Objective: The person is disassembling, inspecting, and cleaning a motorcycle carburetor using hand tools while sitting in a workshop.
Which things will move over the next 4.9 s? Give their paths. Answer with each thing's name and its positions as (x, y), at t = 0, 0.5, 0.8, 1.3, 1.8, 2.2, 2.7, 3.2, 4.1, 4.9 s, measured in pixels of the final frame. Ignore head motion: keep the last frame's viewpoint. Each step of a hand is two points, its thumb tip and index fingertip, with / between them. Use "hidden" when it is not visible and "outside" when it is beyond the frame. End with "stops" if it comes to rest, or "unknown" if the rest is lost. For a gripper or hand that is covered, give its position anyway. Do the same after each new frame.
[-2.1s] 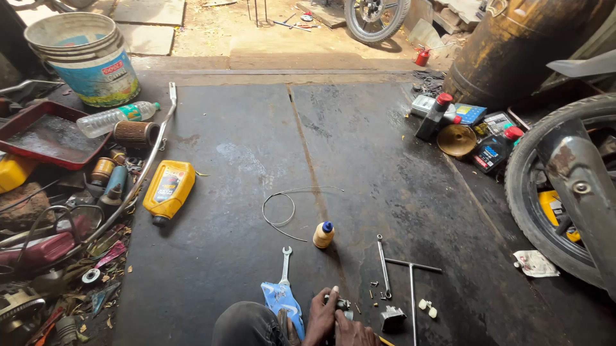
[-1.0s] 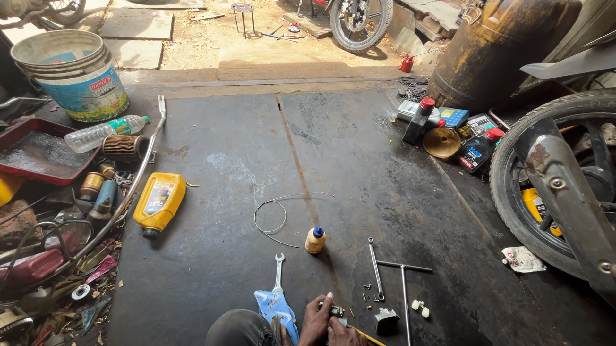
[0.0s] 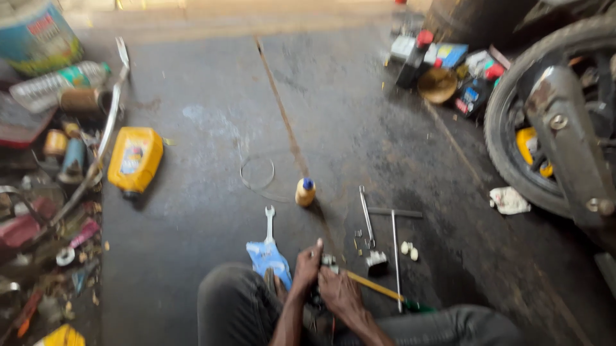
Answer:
metal carburetor body: (327, 265) (313, 269) (310, 267) (313, 261) (314, 259) (312, 257) (309, 260) (312, 260) (336, 258) (307, 255)
long yellow screwdriver shaft: (373, 285) (373, 285) (373, 285) (373, 285) (373, 285) (373, 285) (373, 285) (373, 285) (373, 285) (357, 281)
green screwdriver handle: (418, 307) (418, 307) (418, 307) (418, 307) (418, 307) (418, 307) (418, 307) (418, 307) hidden (434, 317)
thin red hose: hidden (363, 327) (381, 293) (393, 248) (376, 238) stops
left hand: (319, 242)/(324, 254) (304, 238)/(313, 252) (298, 237)/(307, 252) (300, 235)/(311, 249) (300, 234)/(313, 247) (298, 233)/(314, 240) (291, 235)/(308, 234) (296, 239)/(312, 233) (310, 238)/(327, 237) (276, 241)/(299, 240)
right hand: (322, 277)/(325, 282) (349, 268)/(351, 282) (383, 263)/(375, 265) (399, 223)/(396, 218) (373, 218)/(372, 213) (372, 227)/(374, 219) (327, 278)/(327, 267) (311, 297)/(321, 271) (367, 266)/(359, 263) (386, 299)/(388, 288)

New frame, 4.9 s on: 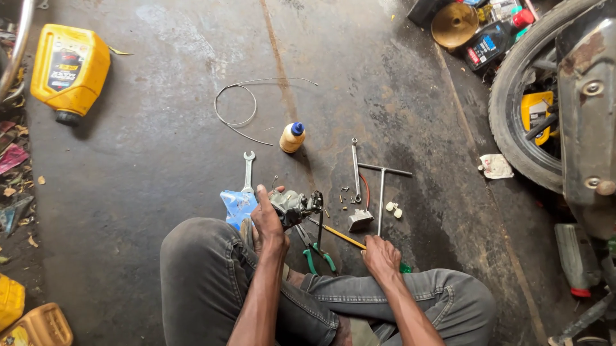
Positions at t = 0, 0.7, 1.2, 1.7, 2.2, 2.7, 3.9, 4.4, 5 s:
metal carburetor body: (292, 206) (282, 198) (286, 199) (284, 200) (300, 210) (317, 241) (318, 239) (311, 245) (316, 246)
long yellow screwdriver shaft: (342, 235) (332, 220) (382, 229) (362, 226) (340, 221) (305, 198) (310, 207) (304, 204) (334, 213)
green screwdriver handle: (404, 268) (410, 252) (390, 313) hidden hidden hidden hidden (347, 216) (344, 184)
left hand: (257, 188)/(283, 188) (260, 186)/(268, 186) (267, 182)/(271, 185) (265, 182)/(273, 183) (280, 179)/(303, 192) (322, 210)/(338, 208) (322, 208)/(334, 213) (323, 218)/(327, 229) (328, 220)/(334, 220)
right hand: (363, 250)/(367, 240) (369, 238)/(360, 227) (381, 287)/(376, 264) unknown

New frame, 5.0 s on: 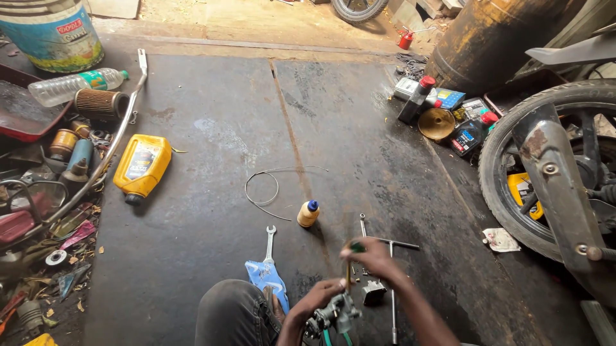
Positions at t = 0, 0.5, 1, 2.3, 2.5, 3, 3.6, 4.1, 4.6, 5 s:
metal carburetor body: (335, 312) (332, 314) (325, 312) (320, 293) (321, 292) (322, 292) (323, 294) (327, 299) (328, 303) (329, 310)
long yellow screwdriver shaft: (348, 274) (331, 262) (330, 276) (324, 270) (324, 270) (325, 268) (323, 267) (329, 271) (330, 275) (330, 276)
green screwdriver handle: (356, 248) (363, 299) (360, 307) (401, 324) (399, 323) (396, 320) (386, 318) (378, 317) (369, 323) (363, 330)
left hand: (344, 284)/(350, 287) (332, 271)/(352, 280) (335, 278)/(346, 285) (320, 259)/(332, 272) (321, 259)/(332, 272) (324, 259)/(335, 275) (325, 259)/(337, 276) (332, 265)/(343, 282) (336, 270)/(343, 288) (336, 275)/(343, 293)
right hand: (343, 255)/(349, 255) (342, 302)/(340, 285) (344, 303)/(336, 296) (391, 327)/(391, 313) (388, 325)/(387, 311) (385, 323)/(387, 307) (377, 318)/(380, 303) (371, 322)/(371, 306) (367, 327)/(362, 314) (355, 329)/(351, 305)

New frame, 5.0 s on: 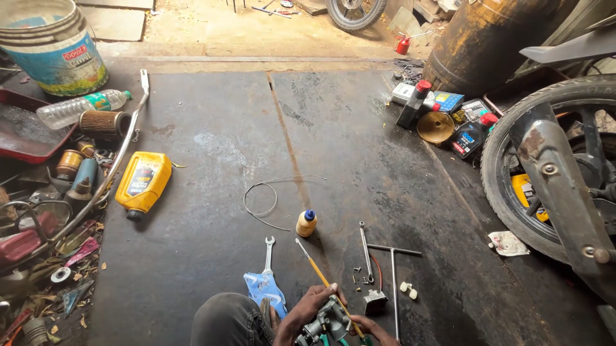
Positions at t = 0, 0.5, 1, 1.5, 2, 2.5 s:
metal carburetor body: (328, 321) (330, 317) (329, 311) (317, 299) (312, 293) (314, 280)
long yellow screwdriver shaft: (329, 285) (336, 290) (377, 277) (458, 275) (393, 303) (385, 303)
green screwdriver handle: (367, 341) (377, 337) (388, 333) (401, 328) (365, 323) (362, 320)
left hand: (334, 285)/(342, 304) (330, 280)/(343, 292) (327, 276)/(340, 287) (309, 267)/(323, 277) (297, 262)/(315, 270) (304, 260)/(316, 268)

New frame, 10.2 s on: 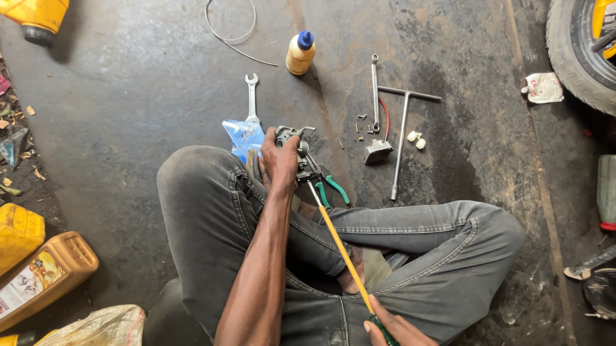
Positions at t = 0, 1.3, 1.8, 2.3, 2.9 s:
long yellow screwdriver shaft: (342, 248) (357, 239) (344, 234) (342, 234) (339, 231)
right hand: (370, 322)/(376, 297) (389, 290)/(383, 287) (367, 287)/(366, 285) (360, 286)/(364, 282) (355, 273)/(353, 272)

